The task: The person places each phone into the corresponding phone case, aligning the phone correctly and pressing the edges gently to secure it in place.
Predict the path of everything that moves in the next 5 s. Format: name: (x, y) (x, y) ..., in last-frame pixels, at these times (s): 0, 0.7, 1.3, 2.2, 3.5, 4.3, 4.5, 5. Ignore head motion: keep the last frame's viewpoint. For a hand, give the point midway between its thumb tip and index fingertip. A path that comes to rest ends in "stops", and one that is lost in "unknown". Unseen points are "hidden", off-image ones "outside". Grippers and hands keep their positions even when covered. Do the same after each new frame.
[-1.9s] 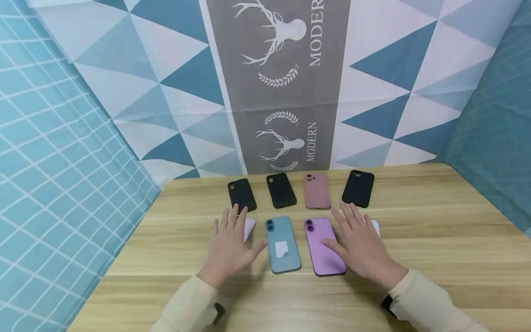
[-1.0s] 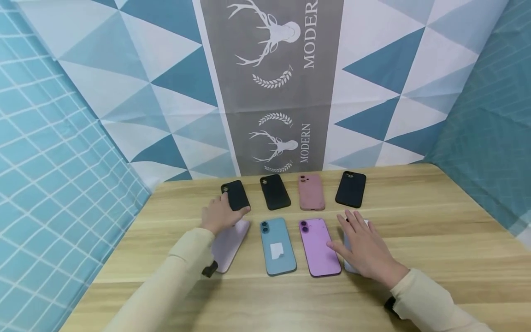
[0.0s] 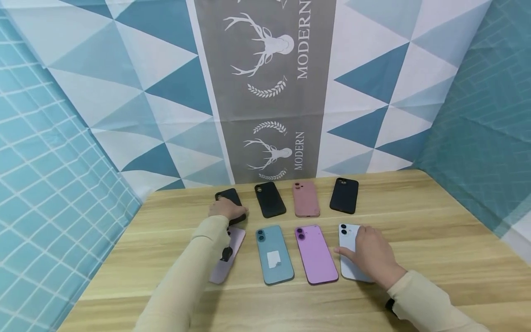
black phone case: (231, 204) (233, 204) (235, 203) (232, 206) (243, 216) (263, 216) (271, 221) (286, 219)
white phone: (355, 252) (356, 248) (360, 248) (366, 245) (357, 246) (331, 232) (328, 231) (323, 225)
left hand: (229, 207) (230, 209) (225, 207) (222, 203) (231, 220) (246, 220) (254, 225) (267, 225)
right hand: (348, 246) (349, 256) (358, 255) (363, 243) (356, 235) (335, 228) (331, 227) (323, 225)

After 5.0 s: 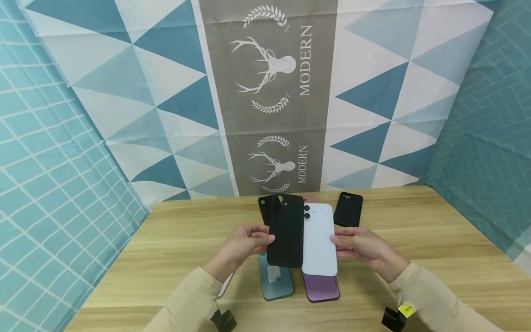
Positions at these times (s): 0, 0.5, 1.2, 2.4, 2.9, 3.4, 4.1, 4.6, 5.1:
black phone case: (285, 231) (293, 233) (301, 235) (298, 245) (299, 247) (300, 251) (287, 228) stops
left hand: (267, 237) (275, 240) (284, 241) (282, 252) (282, 254) (284, 258) (275, 237) (276, 240) (278, 240)
right hand: (323, 238) (316, 233) (310, 239) (305, 248) (305, 251) (307, 253) (301, 255) (301, 259) (303, 255)

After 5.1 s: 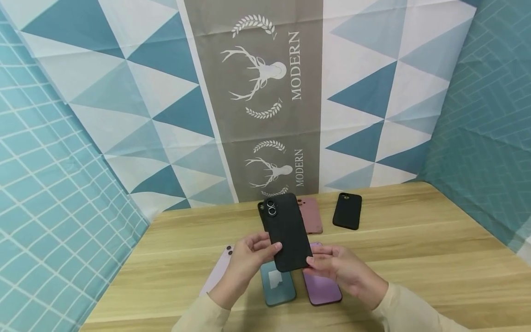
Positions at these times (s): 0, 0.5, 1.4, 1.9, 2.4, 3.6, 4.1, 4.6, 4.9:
black phone case: (288, 232) (291, 226) (296, 231) (297, 238) (291, 243) (293, 255) stops
left hand: (276, 244) (281, 254) (285, 261) (285, 267) (280, 262) (280, 260) stops
right hand: (301, 258) (301, 254) (301, 247) (298, 257) (294, 259) (295, 261) (296, 256) (294, 249) (295, 252)

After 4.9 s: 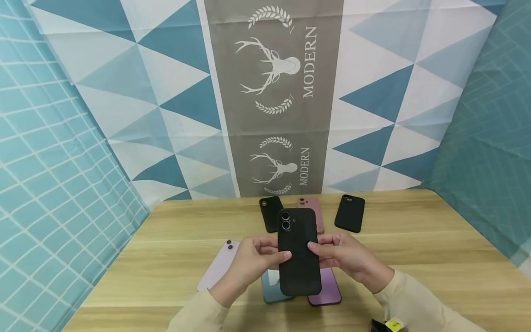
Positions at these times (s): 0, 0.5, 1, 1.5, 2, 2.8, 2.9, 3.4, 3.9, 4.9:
black phone case: (299, 252) (299, 252) (300, 255) (301, 257) (305, 262) (304, 266) (304, 266) (302, 267) (301, 269) (305, 273)

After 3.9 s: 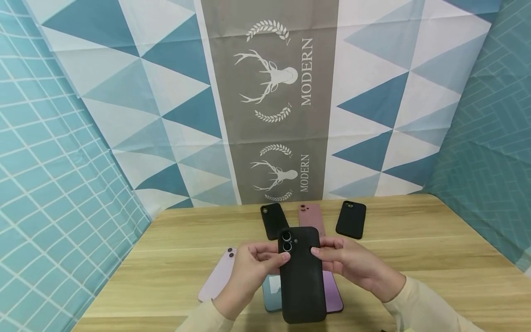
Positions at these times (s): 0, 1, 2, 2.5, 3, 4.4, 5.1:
black phone case: (301, 274) (305, 278) (302, 288) (301, 290) (296, 272) (295, 256) (254, 212)
left hand: (285, 256) (289, 254) (288, 265) (284, 255) (277, 238) (280, 260) (241, 217)
right hand: (304, 251) (309, 253) (305, 253) (304, 255) (300, 266) (302, 257) (335, 236)

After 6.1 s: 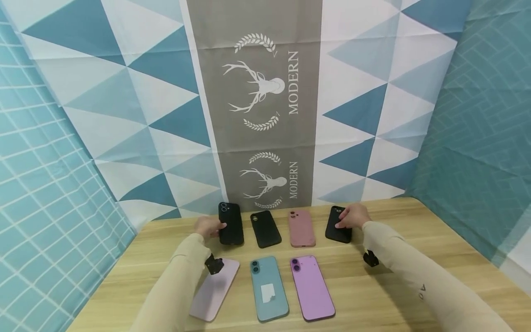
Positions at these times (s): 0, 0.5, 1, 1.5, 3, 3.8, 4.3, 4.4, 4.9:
black phone case: (339, 224) (341, 224) (340, 223) (341, 223) (341, 221) (339, 219) (339, 216) (340, 216) (334, 207)
pale pink phone: (215, 289) (215, 289) (215, 289) (215, 289) (226, 283) stops
left hand: (215, 228) (214, 232) (214, 233) (213, 238) (219, 288) (218, 286) (217, 285) (215, 282) (207, 278)
right hand: (336, 225) (337, 227) (336, 225) (336, 224) (334, 220) (334, 220) (340, 217) (341, 217) (337, 205)

